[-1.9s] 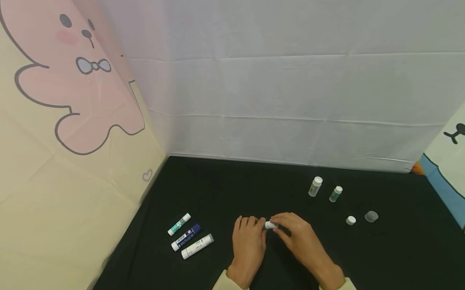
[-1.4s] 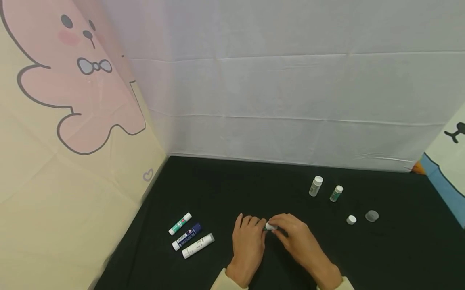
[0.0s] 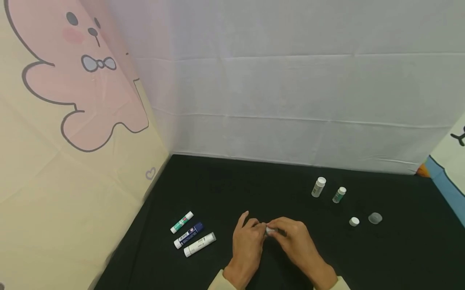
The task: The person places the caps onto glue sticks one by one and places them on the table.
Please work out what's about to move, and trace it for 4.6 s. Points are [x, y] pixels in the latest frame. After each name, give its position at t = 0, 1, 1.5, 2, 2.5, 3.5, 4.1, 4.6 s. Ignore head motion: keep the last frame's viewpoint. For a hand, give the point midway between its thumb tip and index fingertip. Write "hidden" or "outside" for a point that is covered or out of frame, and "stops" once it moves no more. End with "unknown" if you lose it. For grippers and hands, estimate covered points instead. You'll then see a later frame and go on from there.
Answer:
green and white glue stick: hidden [265, 231] [245, 217] [229, 210] [217, 207] [219, 209] [220, 210] hidden
small white cap: [270, 230] [272, 229] [253, 215] [236, 206] [222, 202] [225, 205] [225, 208] hidden
left hand: [265, 232] [264, 231] [248, 217] [230, 211] [217, 208] [218, 211] [218, 213] [231, 203]
right hand: [267, 231] [269, 230] [278, 227] [291, 227] [307, 226] [322, 229] [329, 230] [343, 228]

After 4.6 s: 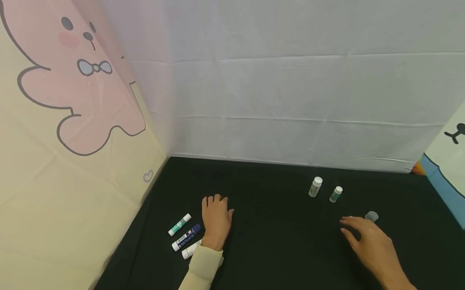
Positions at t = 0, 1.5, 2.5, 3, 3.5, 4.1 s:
left hand: [229, 204] [276, 205] [299, 192] [305, 187] [312, 186] [314, 184]
right hand: [341, 227] [377, 220] [372, 218] stops

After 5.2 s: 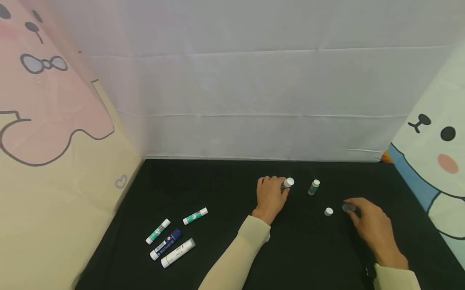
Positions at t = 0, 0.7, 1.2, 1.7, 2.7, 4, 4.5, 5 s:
large white glue stick: [287, 184] [272, 190] [263, 195] [257, 201] [252, 208] [251, 216] [252, 217] [256, 217]
translucent plastic cap: [349, 208] [336, 205] [324, 204] [311, 204] [281, 207] [259, 217] stops
left hand: [287, 185] [273, 190] [264, 195] [258, 200] [251, 207] [250, 214] [253, 215] [256, 215]
right hand: [346, 208] [334, 205] [322, 204] [310, 204] [280, 208] [256, 219] stops

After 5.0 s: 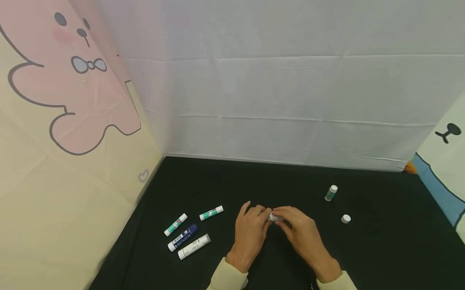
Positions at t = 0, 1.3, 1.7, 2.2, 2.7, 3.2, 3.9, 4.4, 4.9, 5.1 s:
large white glue stick: [270, 217] [269, 219] [268, 218] [254, 215] [240, 214] [232, 216] [227, 219] stops
translucent plastic cap: [276, 217] [275, 221] [276, 219] [263, 215] [247, 215] [239, 216] [232, 218] stops
left hand: [271, 215] [270, 217] [269, 216] [254, 217] [239, 219] [229, 222] [224, 225] stops
right hand: [274, 218] [273, 221] [272, 219] [274, 220] [284, 218] [290, 218] [314, 221] [330, 219] [342, 219] [345, 220]

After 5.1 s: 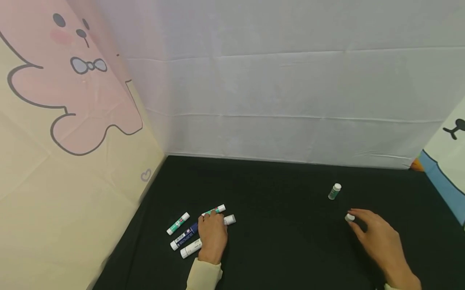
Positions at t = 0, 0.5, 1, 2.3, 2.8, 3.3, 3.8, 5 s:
small white cap: [349, 217] [349, 217] [349, 217] [351, 217] [357, 216] [360, 217] [362, 218] [363, 219]
left hand: [222, 224] [226, 220] [242, 206] [290, 198] [306, 194] [320, 192] [332, 191] [335, 195]
right hand: [349, 219] [353, 219] [352, 217] [349, 216] [354, 216] [357, 218] stops

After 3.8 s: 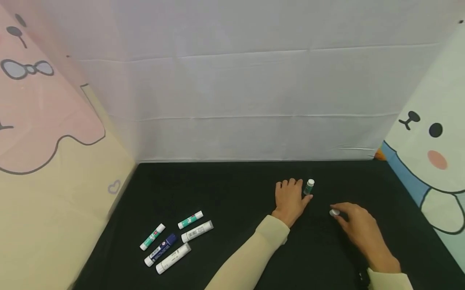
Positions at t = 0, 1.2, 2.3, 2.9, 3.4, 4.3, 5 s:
green and white glue stick: [309, 187] [312, 188] [294, 202] [286, 206] [279, 208] [267, 213] [264, 217]
small white cap: [334, 212] [335, 213] [319, 210] [306, 209] [298, 211] [277, 217] [270, 221]
left hand: [307, 187] [310, 190] [292, 201] [283, 205] [276, 207] [264, 212] [262, 216]
right hand: [332, 212] [333, 212] [317, 210] [305, 209] [296, 211] [274, 216] [268, 221]

